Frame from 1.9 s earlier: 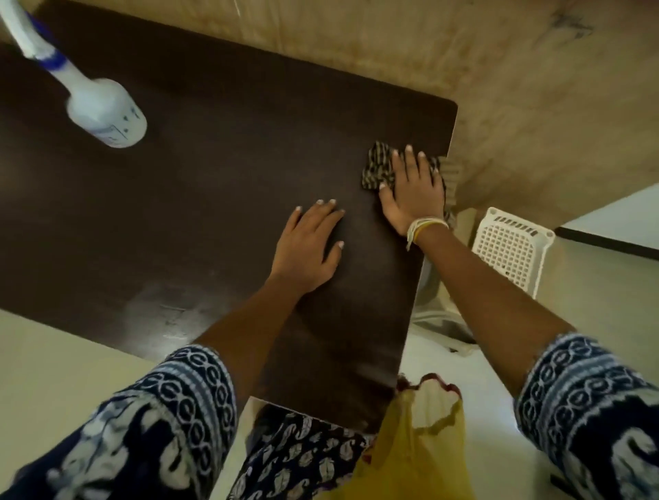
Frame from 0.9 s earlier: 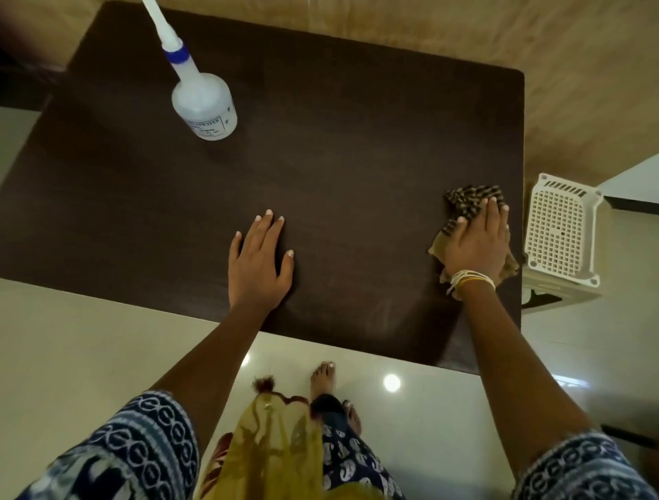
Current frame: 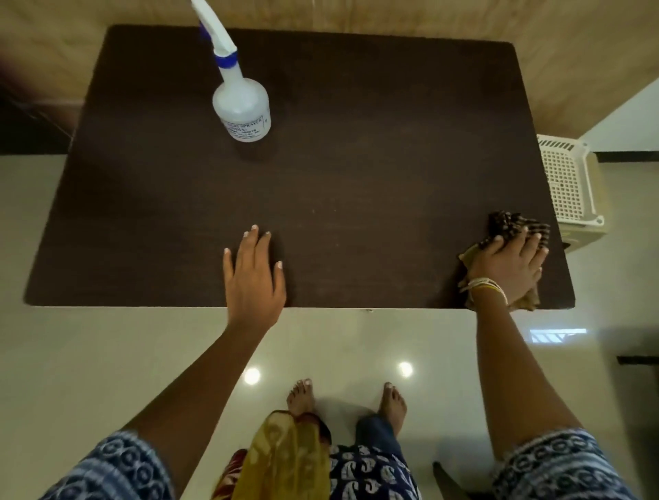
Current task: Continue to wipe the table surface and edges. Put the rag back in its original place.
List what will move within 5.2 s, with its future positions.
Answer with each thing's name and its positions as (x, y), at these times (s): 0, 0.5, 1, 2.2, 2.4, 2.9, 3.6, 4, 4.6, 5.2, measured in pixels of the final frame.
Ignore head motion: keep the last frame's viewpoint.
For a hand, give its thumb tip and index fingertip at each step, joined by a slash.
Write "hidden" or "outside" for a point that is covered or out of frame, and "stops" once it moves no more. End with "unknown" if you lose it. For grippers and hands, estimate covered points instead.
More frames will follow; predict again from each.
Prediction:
brown and black checked rag: (507, 253) (225, 252) (470, 243) (166, 255) (81, 265) (58, 348) (141, 392) (311, 379) (472, 236) (621, 169)
left hand: (269, 266)/(256, 240) (203, 321)/(174, 289) (275, 342)/(250, 295) (48, 359)/(36, 315) (14, 349)/(5, 312) (9, 346)/(29, 332) (100, 368)/(132, 348) (286, 350)/(301, 334) (477, 193)/(469, 194) (636, 134)/(613, 138)
right hand: (493, 239)/(519, 232) (203, 266)/(203, 237) (461, 236)/(480, 218) (124, 254)/(149, 226) (40, 279)/(53, 248) (50, 321)/(52, 314) (127, 385)/(149, 358) (345, 373)/(334, 356) (516, 229)/(497, 220) (649, 170)/(637, 155)

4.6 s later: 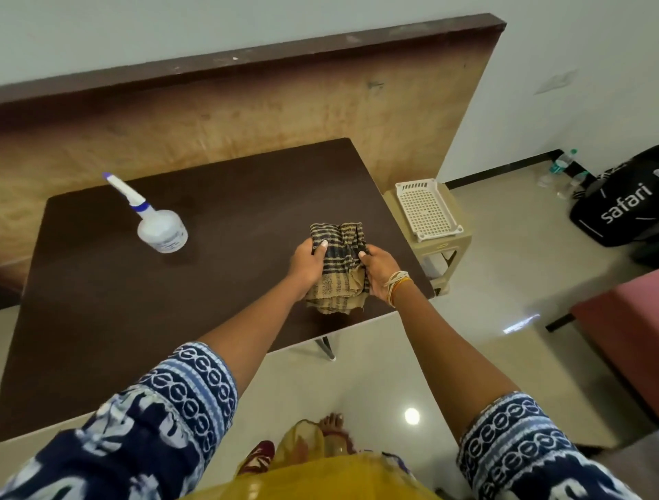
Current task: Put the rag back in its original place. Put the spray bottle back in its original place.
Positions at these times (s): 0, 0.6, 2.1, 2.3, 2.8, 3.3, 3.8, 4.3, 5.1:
brown and black checked rag: (338, 266) (423, 199) (426, 209) stops
white spray bottle with blue nozzle: (158, 225) (158, 225) (158, 225) (158, 225) (158, 225) (158, 225) (158, 225) (158, 225) (171, 224)
left hand: (324, 239)/(326, 241) (418, 178)/(413, 182) (427, 212)/(416, 202) (430, 213)/(423, 210) (446, 189)/(431, 181) (407, 199)/(388, 192) (293, 243)/(278, 234) (197, 253)/(167, 248) (171, 247)/(156, 240)
right hand: (362, 254)/(349, 251) (435, 196)/(429, 188) (437, 203)/(433, 198) (439, 208)/(440, 204) (467, 186)/(460, 184) (428, 186)/(415, 187) (319, 215)/(311, 213) (184, 213)/(182, 205) (153, 211)/(163, 203)

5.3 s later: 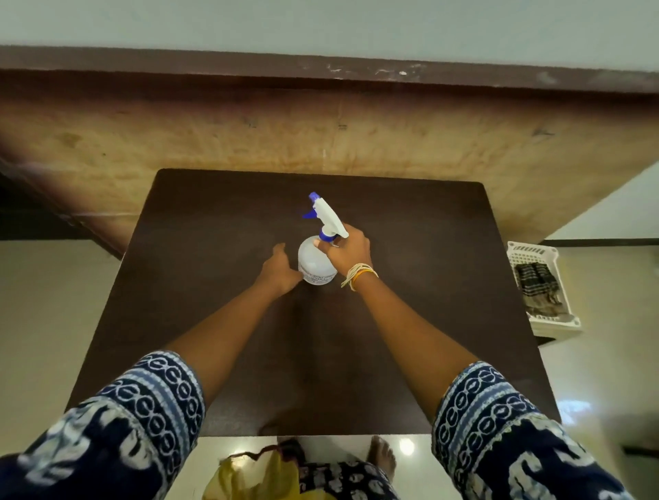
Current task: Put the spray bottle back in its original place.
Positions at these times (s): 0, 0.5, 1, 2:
white spray bottle with blue nozzle: (320, 254) (495, 292) (631, 302) (572, 247)
left hand: (305, 277)/(281, 245) (475, 304)/(453, 263) (597, 312)/(575, 277) (562, 289)/(546, 281)
right hand: (315, 243)/(325, 234) (520, 287)/(524, 271) outside (591, 241)/(591, 233)

